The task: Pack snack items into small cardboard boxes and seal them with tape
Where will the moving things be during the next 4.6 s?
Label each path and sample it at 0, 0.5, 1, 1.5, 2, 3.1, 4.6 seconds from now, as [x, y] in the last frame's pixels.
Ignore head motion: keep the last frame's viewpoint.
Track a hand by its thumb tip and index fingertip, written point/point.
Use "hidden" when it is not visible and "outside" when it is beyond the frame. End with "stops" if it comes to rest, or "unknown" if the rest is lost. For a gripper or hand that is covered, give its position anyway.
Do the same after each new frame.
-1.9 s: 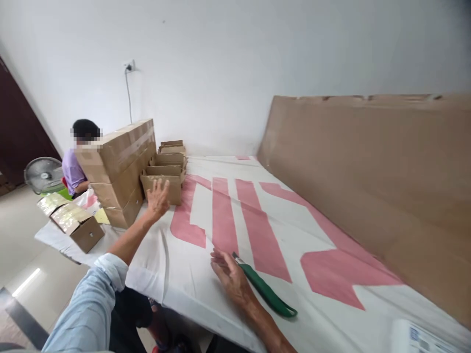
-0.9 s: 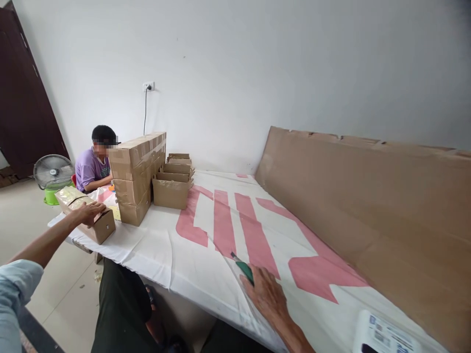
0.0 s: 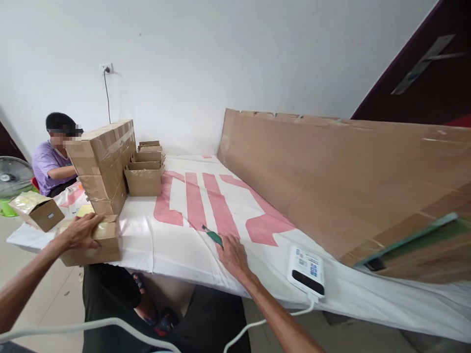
green utility knife: [217, 239] [201, 230] [199, 229] [199, 230] [199, 230] [206, 226] [156, 224]
small taped cardboard box: [90, 241] [166, 237] [168, 238] [169, 238] [168, 236] [169, 238] [168, 240]
left hand: [96, 244]/[106, 218] [142, 220]/[141, 214] [137, 233]/[137, 225] [140, 235]/[141, 223] [140, 225]/[141, 225] [143, 234]/[142, 229] [142, 237]/[142, 228]
right hand: [219, 243]/[217, 239] [199, 230]/[196, 232] [197, 232]/[194, 233] [199, 234]/[195, 235] [198, 236]/[195, 234] [208, 230]/[204, 232] [158, 223]/[166, 226]

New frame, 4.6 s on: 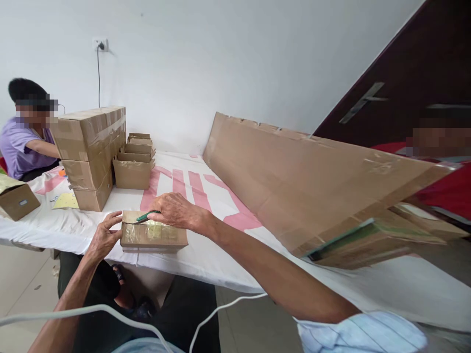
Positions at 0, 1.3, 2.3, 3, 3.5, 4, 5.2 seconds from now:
green utility knife: [146, 217] [205, 228] hidden hidden hidden [209, 239] [209, 239]
small taped cardboard box: [153, 233] [155, 224] [150, 225] [150, 226] [151, 230] hidden [157, 233]
pink wet wipes pack: hidden [153, 225] [153, 225] [148, 227] [147, 228] [153, 218] [149, 207]
left hand: [129, 229]/[130, 220] [130, 239]/[134, 198] [117, 217]/[124, 212] [136, 246]/[130, 217] [136, 247]/[125, 240] unknown
right hand: [148, 216]/[155, 219] [191, 224]/[190, 215] [182, 215]/[178, 212] [162, 230]/[159, 228] [155, 237]/[152, 228] [157, 221]/[149, 203] [159, 216]/[152, 186]

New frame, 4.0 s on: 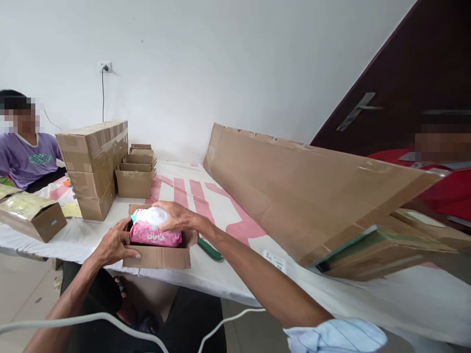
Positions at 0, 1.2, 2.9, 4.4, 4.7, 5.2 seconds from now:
pink wet wipes pack: [155, 227] [151, 215] [144, 189] [150, 180] [138, 180] [155, 186]
right hand: [159, 230]/[150, 212] [160, 225]/[154, 195] [153, 189]/[157, 184] [161, 190]/[166, 165] [162, 211]/[165, 184] [159, 176]/[160, 173]

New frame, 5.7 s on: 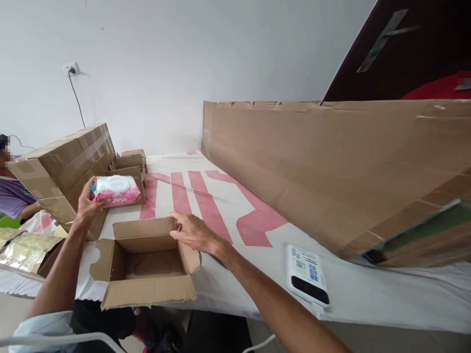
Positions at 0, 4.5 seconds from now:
small taped cardboard box: [149, 265] [161, 236]
pink wet wipes pack: [116, 191] [135, 180]
left hand: [113, 198]/[96, 177] [152, 255]/[156, 245]
right hand: [174, 234]/[166, 222] [175, 261]/[191, 232]

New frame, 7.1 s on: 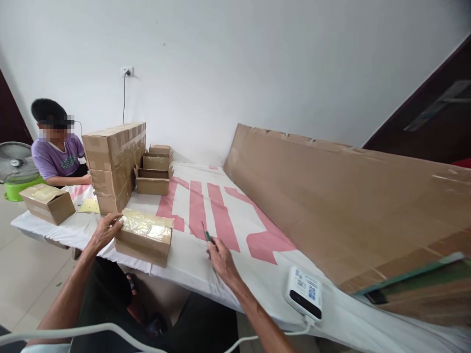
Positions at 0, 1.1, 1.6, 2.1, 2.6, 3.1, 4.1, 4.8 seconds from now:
green utility knife: [210, 240] [183, 228] [149, 232] [139, 234] [147, 236] [210, 216] [221, 253] [221, 253]
small taped cardboard box: [144, 237] [151, 241] [152, 244] [154, 245] [155, 246] [154, 242] [149, 239] [151, 236]
left hand: [121, 219]/[122, 216] [128, 236]/[131, 231] [128, 251]/[134, 230] [127, 253]/[133, 233] [125, 252]/[133, 235] [128, 245]/[135, 232] [130, 248]/[134, 216] [136, 229]/[134, 215]
right hand: [208, 241]/[206, 243] [186, 229]/[182, 228] [155, 232]/[149, 235] [147, 233]/[147, 237] [156, 236]/[157, 237] [210, 220]/[205, 219] [169, 233]/[173, 223] [184, 227]/[177, 228]

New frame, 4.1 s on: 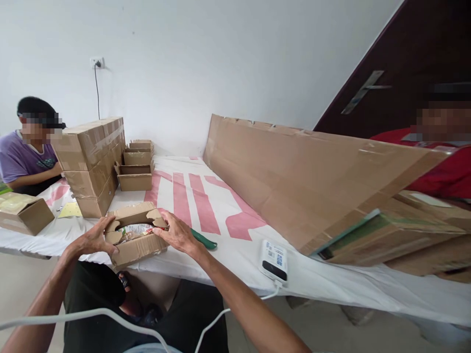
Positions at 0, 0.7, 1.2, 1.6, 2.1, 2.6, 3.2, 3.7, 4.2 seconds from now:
red and clear snack bag: [136, 232] [136, 232] [136, 232] [136, 232] [128, 235] [129, 237] [133, 226] [133, 208] [133, 212]
left hand: [116, 250]/[118, 218] [121, 230]/[118, 216] [105, 221]/[109, 212] [117, 248]/[108, 227] [123, 253]/[112, 224] [124, 255]/[115, 233] [122, 253]/[112, 224] [109, 219]/[110, 205] [118, 210]/[120, 208]
right hand: [154, 230]/[157, 220] [168, 221]/[161, 224] [161, 215]/[159, 215] [167, 218]/[165, 223] [143, 237]/[151, 239] [147, 239]/[147, 241] [151, 213]/[151, 219] [152, 188]/[155, 196] [151, 194]/[154, 190]

